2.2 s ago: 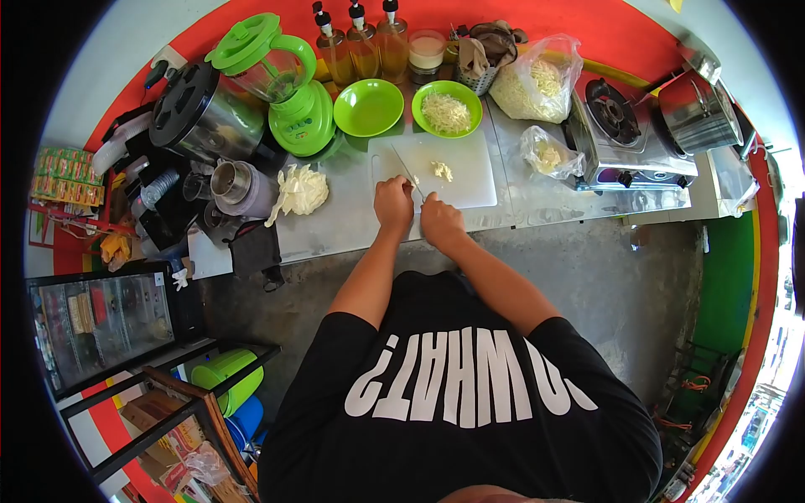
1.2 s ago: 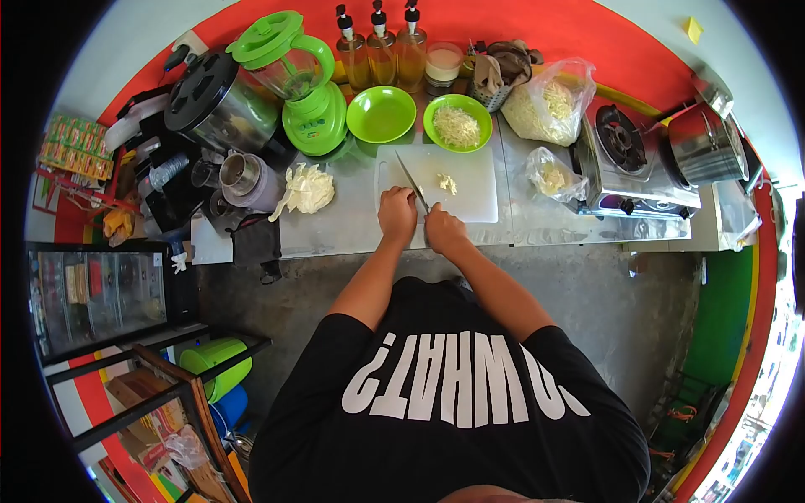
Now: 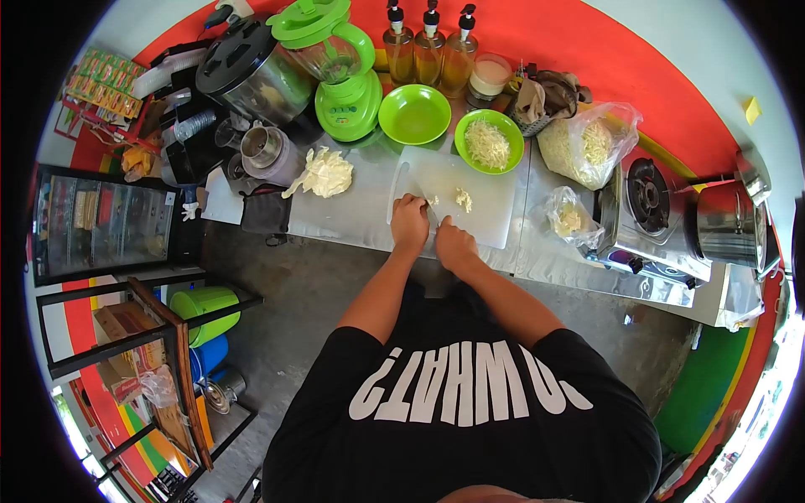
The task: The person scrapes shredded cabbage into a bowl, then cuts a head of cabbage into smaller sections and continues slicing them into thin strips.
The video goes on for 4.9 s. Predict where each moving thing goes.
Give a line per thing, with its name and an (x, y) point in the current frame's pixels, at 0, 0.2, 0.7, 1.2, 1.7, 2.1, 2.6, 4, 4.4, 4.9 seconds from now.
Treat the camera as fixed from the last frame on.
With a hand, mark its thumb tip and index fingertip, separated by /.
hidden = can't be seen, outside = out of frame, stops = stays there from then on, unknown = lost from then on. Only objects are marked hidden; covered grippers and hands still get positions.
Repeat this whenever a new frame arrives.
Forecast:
kitchen knife: (433, 209) (430, 208) (447, 221) (446, 220) (447, 220) (447, 224) (443, 219) stops
small cabbage piece: (425, 205) (427, 204) (435, 212) (433, 213) (437, 213) (434, 217) (432, 216) (429, 216) (436, 219) (439, 221)
left hand: (422, 207)/(425, 207) (424, 209)/(426, 205) (432, 215)/(431, 211) (430, 214)/(430, 212) (433, 218)/(433, 214) (431, 222)/(432, 216) (432, 222)/(433, 215) (435, 227)/(435, 213) (441, 225)/(440, 218) (440, 226)/(439, 222)
right hand: (438, 232)/(447, 231) (441, 228)/(446, 225) (453, 237)/(463, 235) (463, 242)/(464, 234) (462, 241)/(464, 232) (468, 250)/(466, 236) (458, 236)/(459, 227) (471, 233)/(477, 226) (473, 237)/(479, 232) (474, 235)/(473, 228)

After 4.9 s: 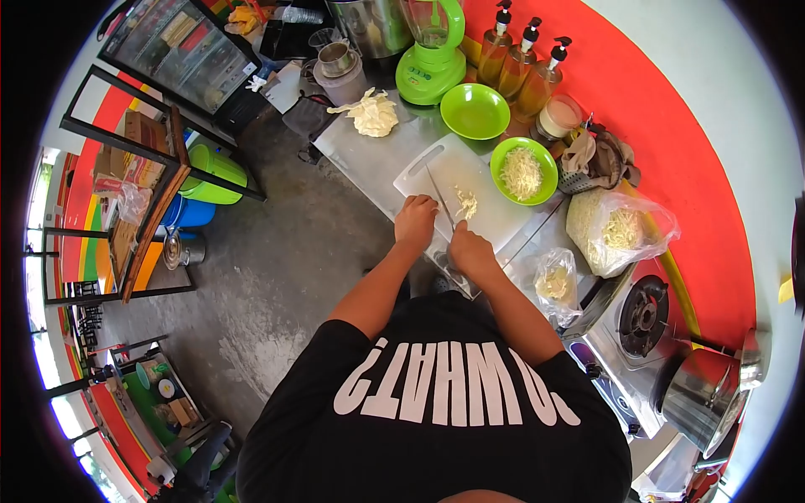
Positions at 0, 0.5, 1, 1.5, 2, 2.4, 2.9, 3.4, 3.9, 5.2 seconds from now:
small cabbage piece: (436, 207) (435, 208) (435, 207) (432, 207) (431, 208) (429, 208) (430, 208) (429, 208) (429, 208) (449, 196)
right hand: (458, 238)/(462, 233) (456, 235)/(458, 233) (448, 233)/(453, 229) (448, 234)/(453, 227) (446, 234)/(450, 229) (445, 234)/(449, 230) (443, 230)/(447, 224) (445, 237)/(449, 229) (442, 240)/(446, 233) (430, 246)/(443, 243)

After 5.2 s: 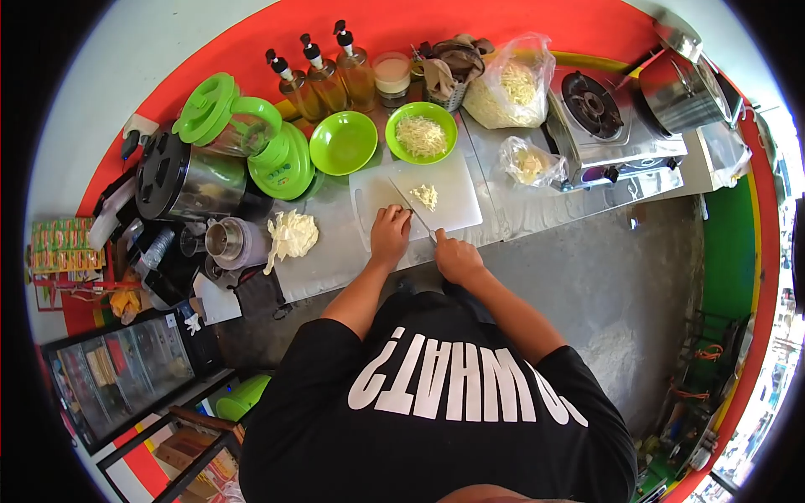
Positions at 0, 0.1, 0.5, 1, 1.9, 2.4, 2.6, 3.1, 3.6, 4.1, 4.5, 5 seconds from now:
small cabbage piece: (407, 211) (407, 211) (407, 214) (402, 217) (398, 218) (398, 220) stops
left hand: (409, 220)/(410, 213) (409, 222)/(410, 216) (408, 225)/(409, 216) (397, 235)/(403, 220) (395, 236)/(399, 222) (396, 236)/(398, 223) stops
right hand: (441, 251)/(444, 239) (442, 249)/(444, 237) (437, 250)/(439, 239) (424, 251)/(429, 242) (424, 252)/(431, 238) (417, 258)/(425, 248) (416, 252)/(423, 241) (415, 251)/(422, 239) (419, 258)/(425, 246) (416, 252)/(422, 241) stops

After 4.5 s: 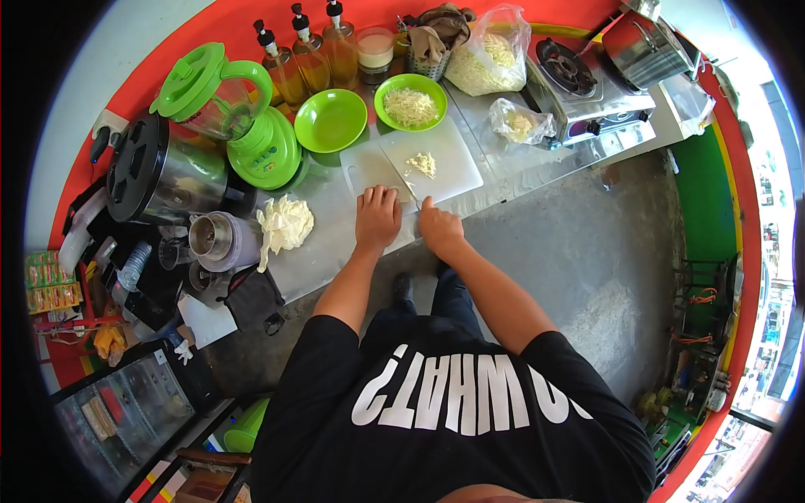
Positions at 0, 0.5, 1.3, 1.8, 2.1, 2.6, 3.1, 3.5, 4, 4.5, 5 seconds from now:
kitchen knife: (410, 189) (409, 191) (407, 190) (407, 196) (404, 189) (405, 197) (403, 195) (400, 195) (398, 188) (436, 187) (437, 199)
right hand: (428, 219)/(432, 209) (426, 220)/(430, 210) (422, 221)/(426, 214) (421, 231)/(425, 222) (421, 223)/(426, 212) (419, 229)/(423, 219) (417, 231)/(423, 219) (414, 227)/(420, 217) (416, 223)/(420, 215) (461, 215)/(461, 207) (466, 221)/(469, 214)

